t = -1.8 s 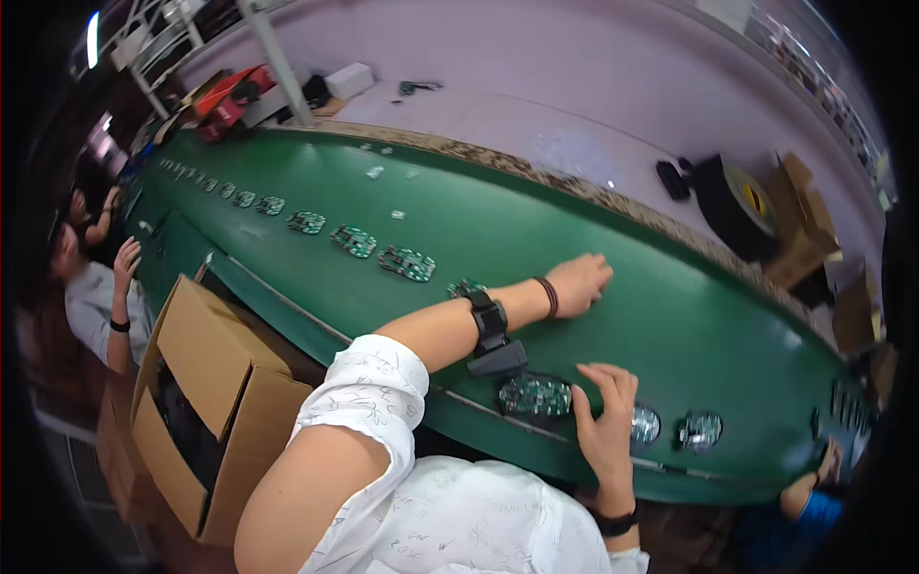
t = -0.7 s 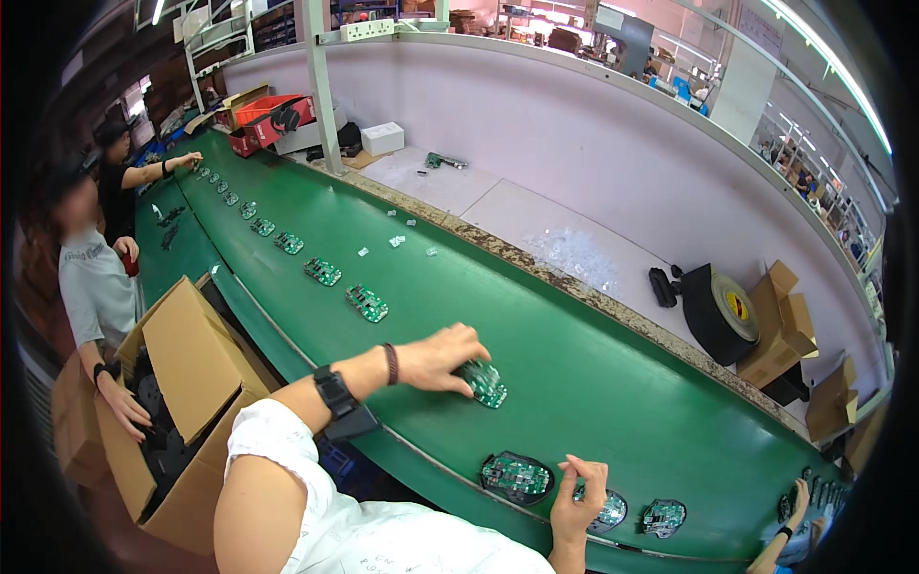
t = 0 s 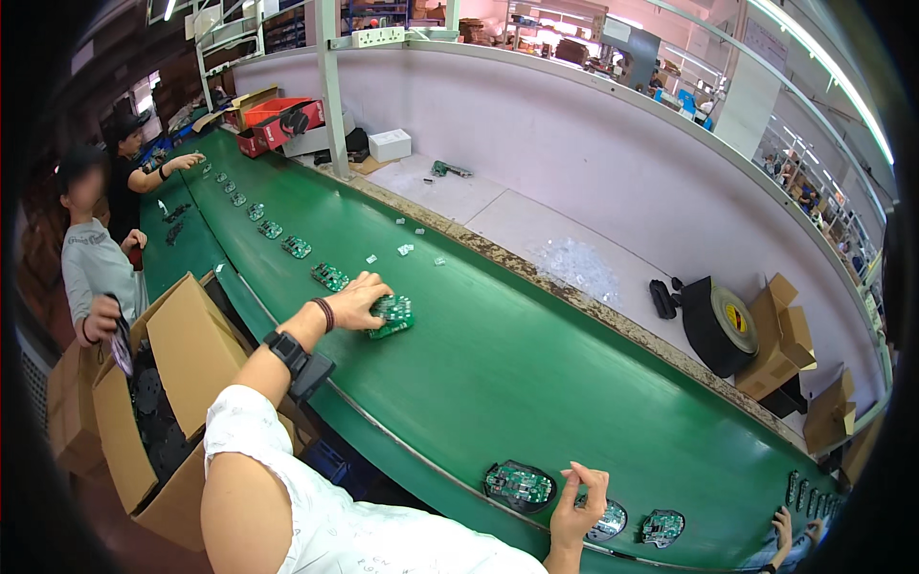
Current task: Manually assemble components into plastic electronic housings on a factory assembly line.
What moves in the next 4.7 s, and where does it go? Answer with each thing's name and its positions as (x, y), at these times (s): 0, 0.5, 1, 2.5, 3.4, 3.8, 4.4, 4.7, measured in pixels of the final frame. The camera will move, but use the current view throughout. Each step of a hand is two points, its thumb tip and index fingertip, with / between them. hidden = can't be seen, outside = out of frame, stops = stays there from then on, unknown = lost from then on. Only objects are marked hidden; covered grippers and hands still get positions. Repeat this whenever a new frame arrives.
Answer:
left hand: (380, 321)/(386, 294) (390, 331)/(388, 295) (382, 315)/(390, 284) (434, 227)/(428, 223) (464, 255)/(464, 245) (506, 311)/(505, 299) (461, 282)/(448, 281) (477, 277)/(456, 278)
right hand: (572, 473)/(572, 464) (577, 472)/(577, 464) (583, 470)/(582, 461) (606, 482)/(608, 473) (617, 487)/(622, 474) (607, 477)/(612, 468) (588, 476)/(593, 467) (591, 473)/(594, 461)

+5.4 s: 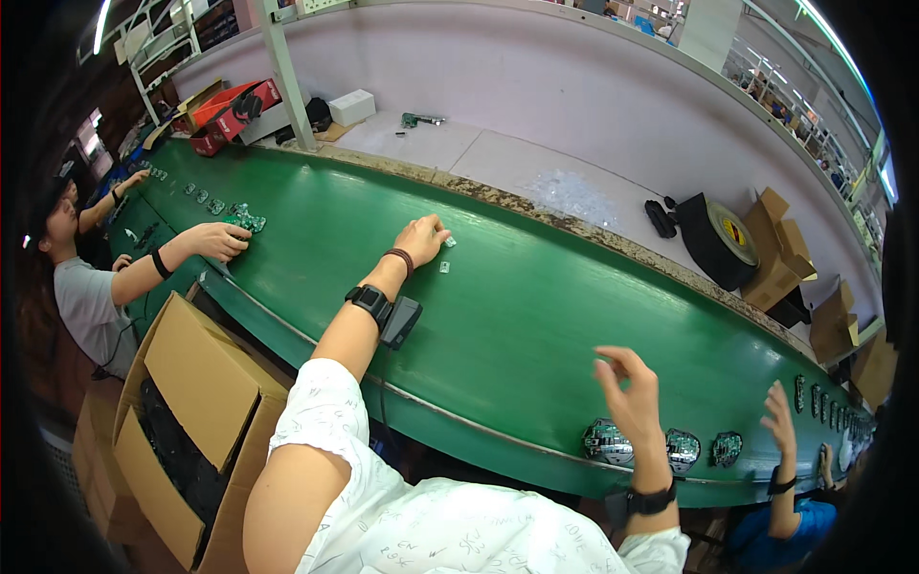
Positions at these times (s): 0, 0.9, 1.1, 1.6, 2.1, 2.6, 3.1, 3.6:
handful of small clear plastic lenses: (448, 241) (461, 267) (490, 246) (541, 211) hidden hidden hidden hidden
black plastic parts bin: (790, 309) (790, 309) (790, 309) (790, 309) (790, 309) (790, 309) (781, 297) (807, 279)
left hand: (446, 233)/(435, 229) (462, 265)/(455, 261) (487, 240)/(486, 244) (535, 186)/(542, 194) (572, 198)/(570, 199) (631, 353)/(626, 355) (640, 354)/(630, 351) (706, 288)/(703, 255)
right hand: (601, 363)/(600, 350) (580, 239)/(582, 241) (627, 220)/(627, 222) (627, 224)/(635, 215) (722, 263)/(725, 253) (770, 317)/(763, 333) (755, 306)/(754, 331) (736, 253)/(737, 241)

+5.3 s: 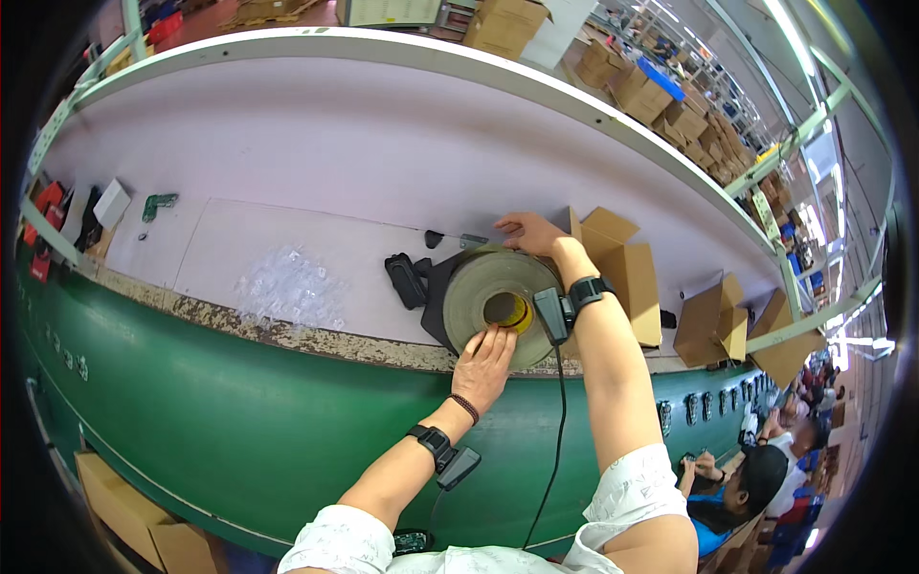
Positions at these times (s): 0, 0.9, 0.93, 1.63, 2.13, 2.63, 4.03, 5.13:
large black tape roll: (497, 304) (500, 301) (500, 299) (496, 292) (498, 292) (502, 292) (511, 278) (507, 280)
open cardboard box: (620, 280) (620, 280) (620, 280) (620, 280) (620, 280) (620, 280) (620, 280) (588, 278)
left hand: (502, 358)/(510, 330) (509, 352)/(516, 323) (509, 350)/(515, 321) (520, 347)/(515, 299) (461, 266)/(447, 254) (488, 251)/(473, 233) (477, 258)/(457, 242) (205, 522)/(208, 516)
right hand: (504, 241)/(494, 225) (492, 220)/(492, 218) (498, 219)/(499, 217) (547, 269)/(545, 270) (536, 279)/(543, 279) (531, 310)/(535, 318) (541, 286)/(539, 296) (589, 284)/(595, 291)

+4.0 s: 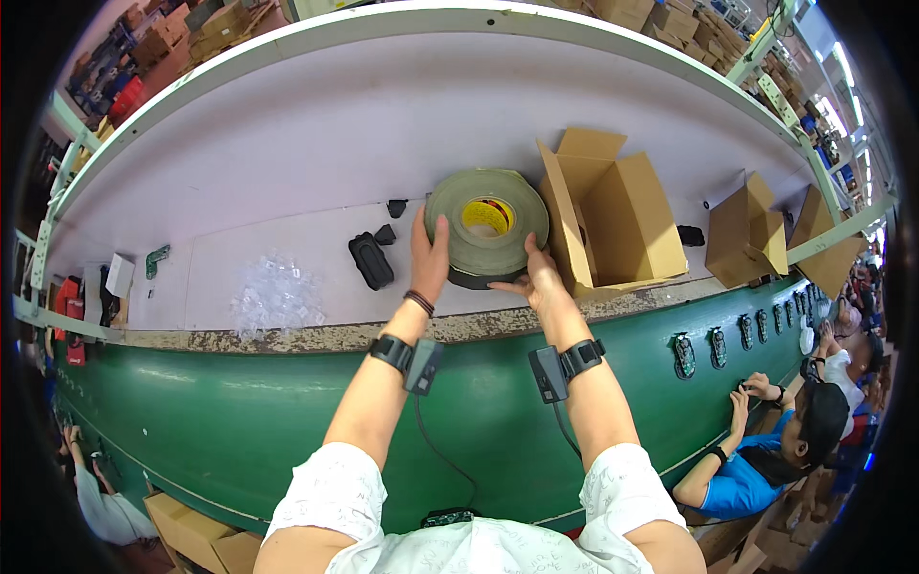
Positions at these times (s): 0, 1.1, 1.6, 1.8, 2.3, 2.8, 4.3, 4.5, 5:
open cardboard box: (610, 218) (580, 210) (590, 222) stops
black plastic parts bin: hidden (641, 233) (614, 225) (637, 228) (655, 257) stops
left hand: (442, 214)/(424, 202) (254, 527)/(258, 521) (283, 561)/(284, 556) (278, 531)/(280, 527) (297, 517)/(295, 511) (257, 520)/(247, 509) (317, 489)/(312, 470) (335, 485)/(327, 462) (353, 500)/(346, 478)
right hand: (529, 226)/(537, 236) (587, 211)/(601, 217) (579, 225)/(611, 255) (601, 250)/(624, 265) (639, 264)/(652, 281) (516, 532)/(511, 531) (402, 494)/(406, 481) (408, 501)/(413, 486) (486, 536)/(497, 525)

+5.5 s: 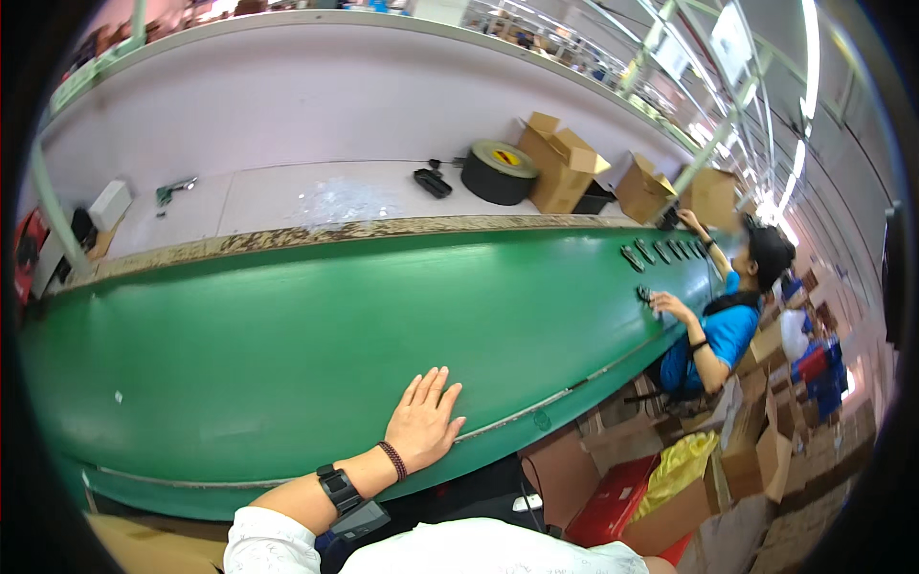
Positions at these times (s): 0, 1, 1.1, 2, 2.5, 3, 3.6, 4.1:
left hand: (461, 419)/(455, 384) (460, 416)/(458, 387) (463, 416)/(461, 387) (461, 409)/(459, 383) (350, 276)/(319, 242) (359, 226)/(318, 211) (353, 216)/(320, 199) (314, 209)/(287, 193)
right hand: (521, 514)/(522, 510) (569, 491)/(571, 490) (578, 491)/(581, 490) (516, 298)/(515, 276) (443, 329)/(443, 298) (452, 336)/(451, 303) (458, 333)/(455, 301) (470, 333)/(465, 300)

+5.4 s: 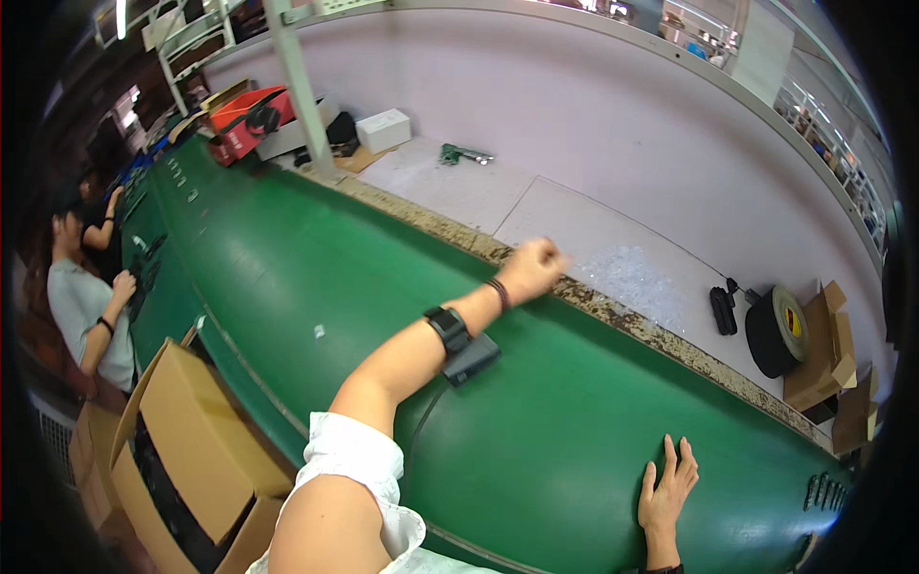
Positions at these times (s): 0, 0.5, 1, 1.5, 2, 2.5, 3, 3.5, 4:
small dark scroll wheel: hidden (585, 353) (585, 353) (661, 443) (745, 521) hidden hidden hidden hidden
left hand: (568, 258)/(554, 258) (544, 342)/(544, 324) (565, 363)/(569, 348) (674, 434)/(673, 416) (616, 509)/(625, 494) (626, 523)/(633, 516) (626, 510)/(631, 498) (338, 325)/(325, 321) (352, 329)/(338, 328)
right hand: (651, 468)/(671, 440) (645, 447)/(665, 424) (640, 452)/(662, 429) (661, 445)/(680, 428) (734, 473)/(769, 476) (687, 454)/(704, 437) (701, 457)/(716, 439) unknown

